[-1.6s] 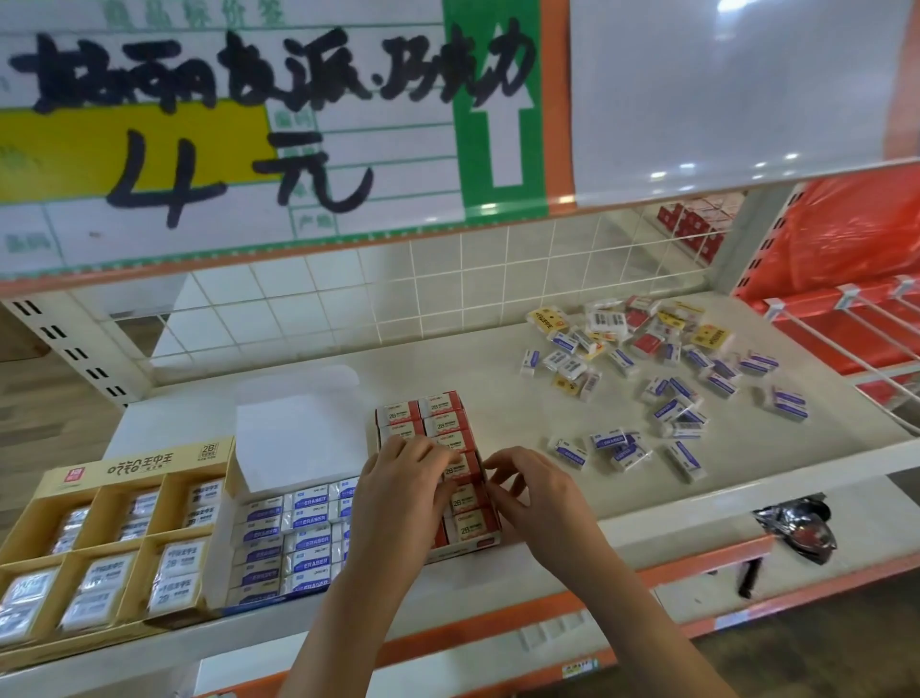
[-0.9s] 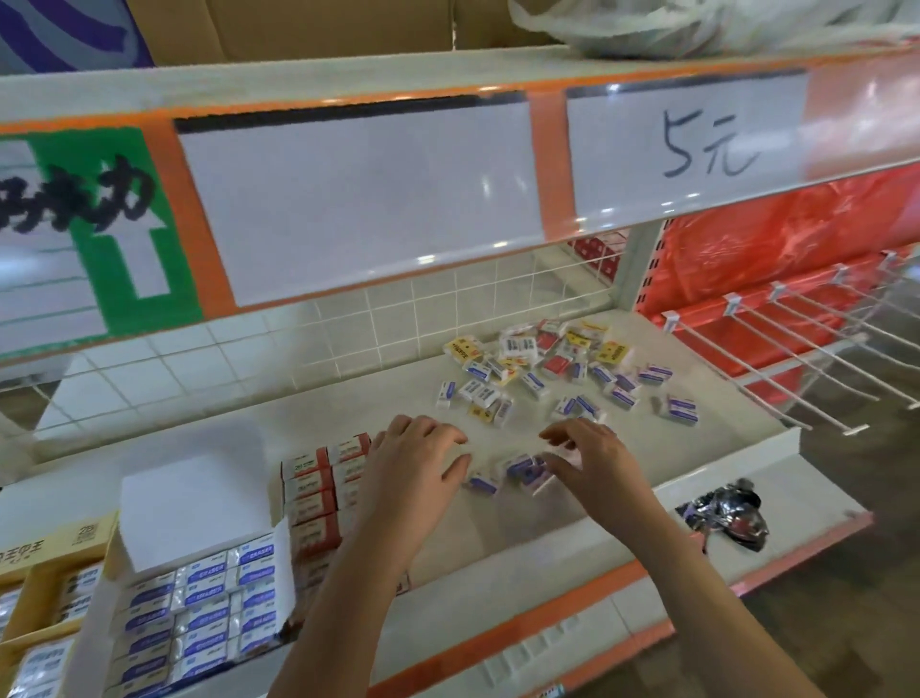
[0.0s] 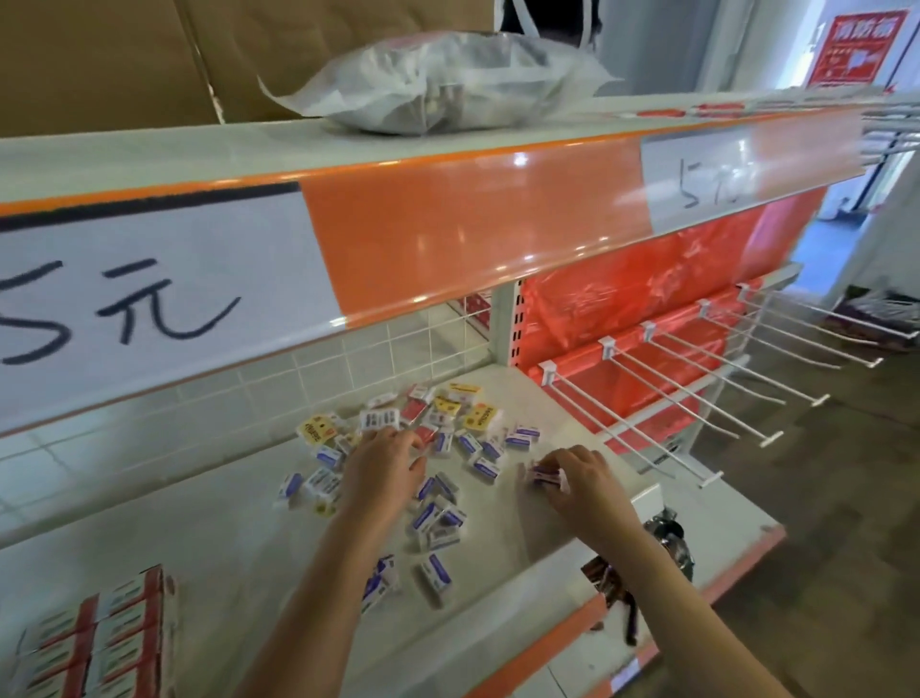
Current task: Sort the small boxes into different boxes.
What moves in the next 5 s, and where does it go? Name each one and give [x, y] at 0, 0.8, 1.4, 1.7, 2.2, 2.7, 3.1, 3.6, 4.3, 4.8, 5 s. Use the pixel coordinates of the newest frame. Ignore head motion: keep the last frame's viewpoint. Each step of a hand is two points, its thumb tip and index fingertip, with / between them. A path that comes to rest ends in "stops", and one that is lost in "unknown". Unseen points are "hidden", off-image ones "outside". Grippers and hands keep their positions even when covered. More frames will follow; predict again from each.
red and white small box: [425, 433] [427, 439] [406, 477] [384, 519] [306, 612] [193, 681] outside outside outside outside outside
blue and white small box: [545, 478] [546, 489] [491, 499] [441, 527] [359, 590] [264, 663] [227, 687] outside outside outside outside
left hand: [425, 448]/[419, 433] [431, 432]/[418, 433] [430, 473]/[411, 451] [390, 498]/[398, 520] [287, 589]/[289, 595] [174, 676]/[166, 637] outside/[130, 681] outside [107, 694]/outside outside/[99, 668] outside/[94, 672]
right hand: [540, 475]/[540, 458] [540, 481]/[538, 460] [485, 508]/[487, 491] [438, 538]/[434, 515] [365, 602]/[355, 579] [283, 674]/[270, 646] [245, 697]/[237, 671] outside outside outside/[203, 694] outside/[207, 696]

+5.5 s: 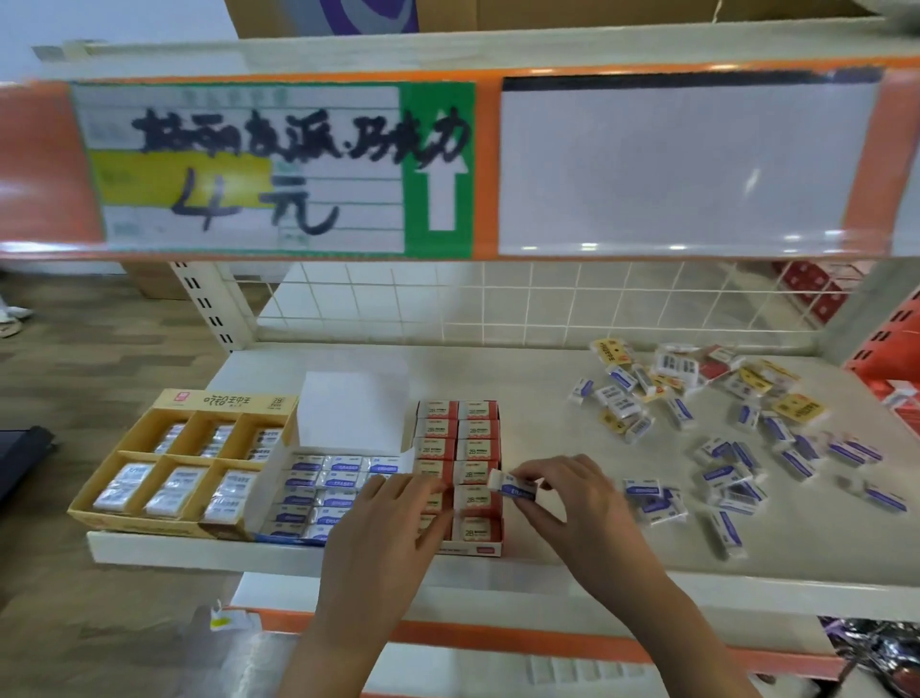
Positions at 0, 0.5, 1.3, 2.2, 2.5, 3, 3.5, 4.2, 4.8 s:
blue and white small box: [517, 488] [361, 486] [308, 490] hidden hidden hidden hidden hidden hidden
red and white small box: [717, 363] [717, 363] [717, 363] [717, 363] [717, 363] [717, 363] [717, 363] [719, 365] [746, 403]
blue and white small box: [884, 499] [884, 499] [884, 499] [884, 499] [884, 499] [884, 499] [884, 499] [879, 492] [848, 473]
left hand: [458, 541]/[444, 506] [333, 601]/[330, 557] [299, 557]/[313, 564] [322, 465]/[336, 446] [424, 401]/[426, 391] [637, 385]/[631, 365] [725, 407]/[719, 383] [720, 374]/[695, 355] [756, 413]/[743, 380]
right hand: [509, 503]/[508, 484] [352, 478]/[343, 452] [287, 486]/[295, 470] [323, 450]/[331, 433] [451, 409]/[455, 391] [703, 433]/[707, 407] [870, 489]/[863, 467] [875, 482]/[874, 471] [844, 473]/[845, 452]

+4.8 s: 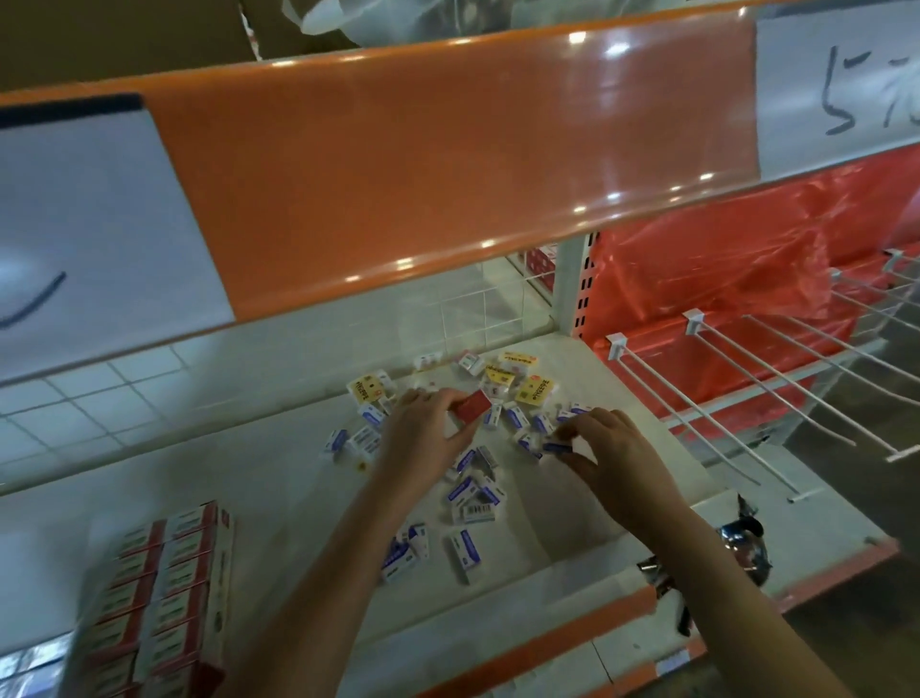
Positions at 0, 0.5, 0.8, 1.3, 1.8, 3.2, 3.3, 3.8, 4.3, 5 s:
red and white small box: [471, 407] [409, 496] [319, 541] [166, 635] [65, 687] [84, 693] [86, 690] [89, 683] [69, 693] [69, 693]
blue and white small box: [556, 448] [464, 485] [385, 510] [257, 580] [181, 628] [188, 623] [188, 623] [177, 623] [80, 657] outside
left hand: [477, 416]/[464, 386] [410, 511]/[409, 471] [319, 559]/[320, 515] [132, 633]/[165, 619] [57, 688]/[70, 647] [81, 684]/[94, 613] [84, 677]/[99, 607] [92, 659]/[108, 605] outside outside
right hand: [554, 448]/[554, 427] [472, 499]/[464, 477] [393, 530]/[382, 506] [267, 599]/[253, 575] [178, 639]/[174, 615] [175, 631]/[175, 605] [174, 631]/[174, 605] [161, 633]/[162, 605] [66, 670]/[66, 637] outside

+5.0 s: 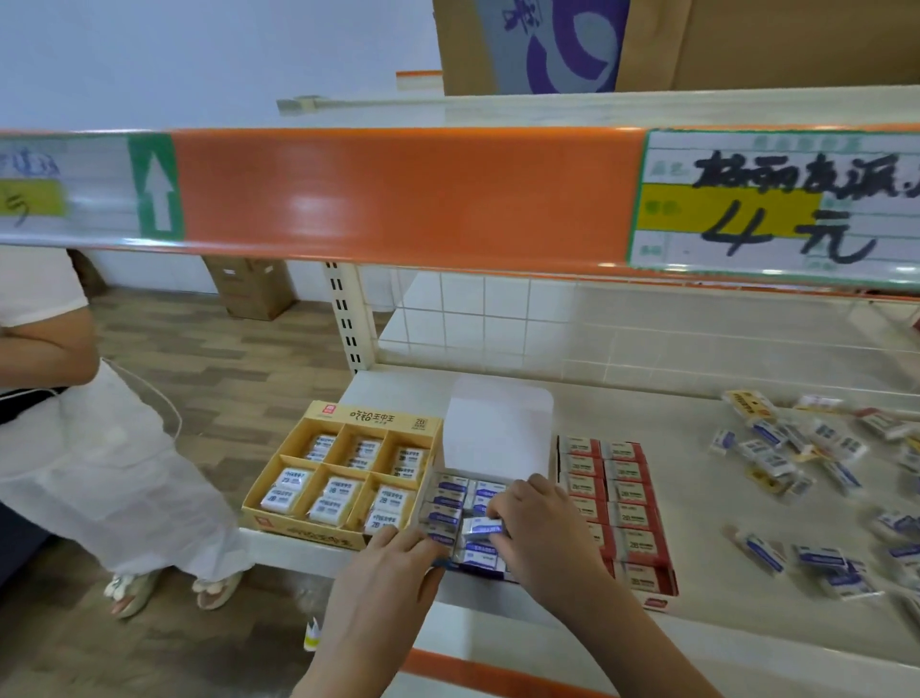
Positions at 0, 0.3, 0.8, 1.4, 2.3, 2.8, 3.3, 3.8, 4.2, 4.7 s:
blue and white small box: [484, 528] [482, 524] [484, 518] [525, 534] hidden hidden hidden hidden hidden hidden
left hand: [455, 645]/[455, 599] [465, 577]/[468, 552] [469, 582]/[463, 559] [610, 416]/[606, 398] [753, 427]/[743, 405] [740, 419]/[758, 395] [749, 416]/[763, 394] [759, 406]/[761, 394] [760, 413]/[753, 402] [767, 403]/[750, 400]
right hand: [481, 517]/[483, 503] [476, 516]/[479, 500] [472, 510]/[482, 490] [638, 435]/[638, 407] outside/[910, 450] [881, 420]/[862, 400] [833, 419]/[819, 403] [845, 404]/[832, 398] [831, 416]/[826, 404] [827, 419]/[824, 404]

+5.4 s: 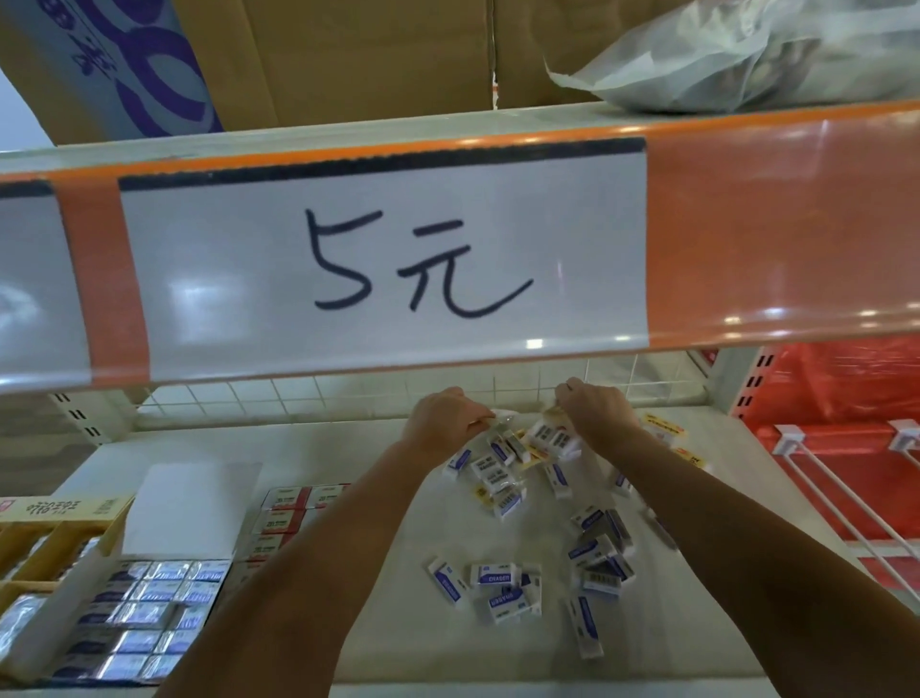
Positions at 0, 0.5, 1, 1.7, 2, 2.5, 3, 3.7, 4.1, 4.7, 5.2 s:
yellow and white wrapped eraser pack: [497, 420] [482, 419] [468, 449] [477, 509] [461, 519] [428, 504] [327, 534] outside outside outside outside
yellow and white wrapped eraser pack: [555, 414] [550, 416] [526, 453] [510, 497] [499, 511] [462, 517] [383, 549] [74, 647] outside outside [6, 551]
left hand: [492, 414]/[496, 406] [479, 404]/[475, 409] [460, 431]/[467, 442] [464, 484]/[476, 497] [464, 507]/[469, 512] [440, 527]/[440, 520] [343, 532]/[349, 534] outside outside outside outside
right hand: [566, 419]/[561, 397] [559, 410]/[565, 403] [538, 447]/[543, 434] [514, 511]/[516, 486] [501, 519]/[498, 496] [481, 517]/[476, 509] [386, 543]/[376, 509] [78, 624]/[85, 610] outside outside outside/[11, 524]

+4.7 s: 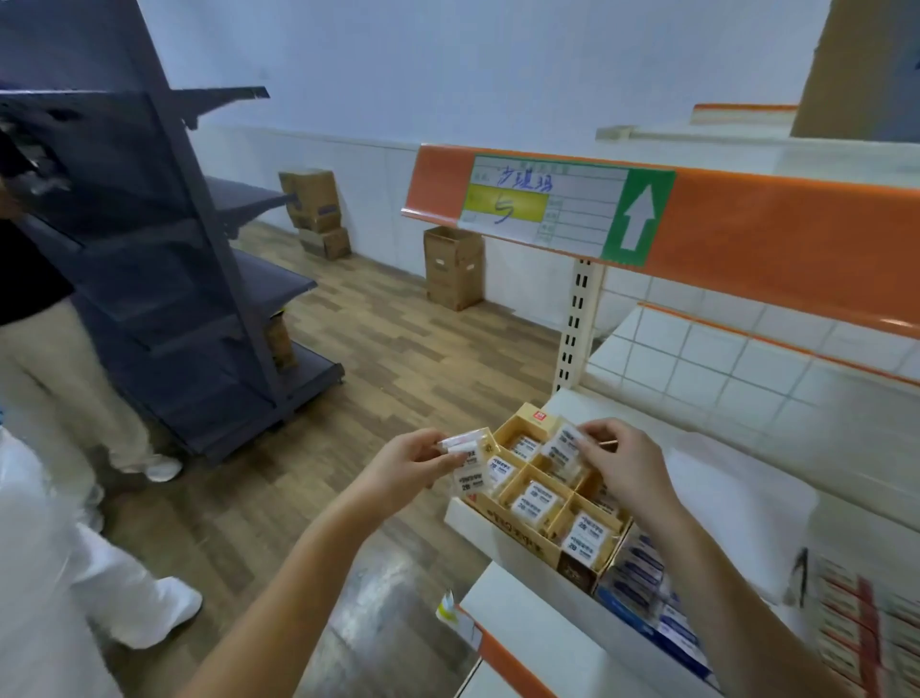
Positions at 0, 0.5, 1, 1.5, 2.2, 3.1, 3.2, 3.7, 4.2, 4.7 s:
yellow and white wrapped eraser pack: [469, 459] [470, 457] [512, 427] [520, 429] [521, 431] [523, 444] stops
left hand: [465, 450]/[469, 449] [465, 447]/[469, 450] [510, 414]/[513, 403] [518, 410]/[522, 397] [521, 410]/[524, 405] [534, 427]/[532, 419] [537, 426]/[531, 417] [556, 431]/[548, 419] [731, 437]/[709, 420] outside
right hand: [577, 434]/[573, 427] [568, 448]/[564, 440] [570, 449]/[567, 447] [546, 472]/[546, 463] [551, 468]/[544, 465] [551, 469]/[543, 466] [551, 469]/[545, 466] [580, 437]/[577, 432] [821, 477]/[814, 443] outside

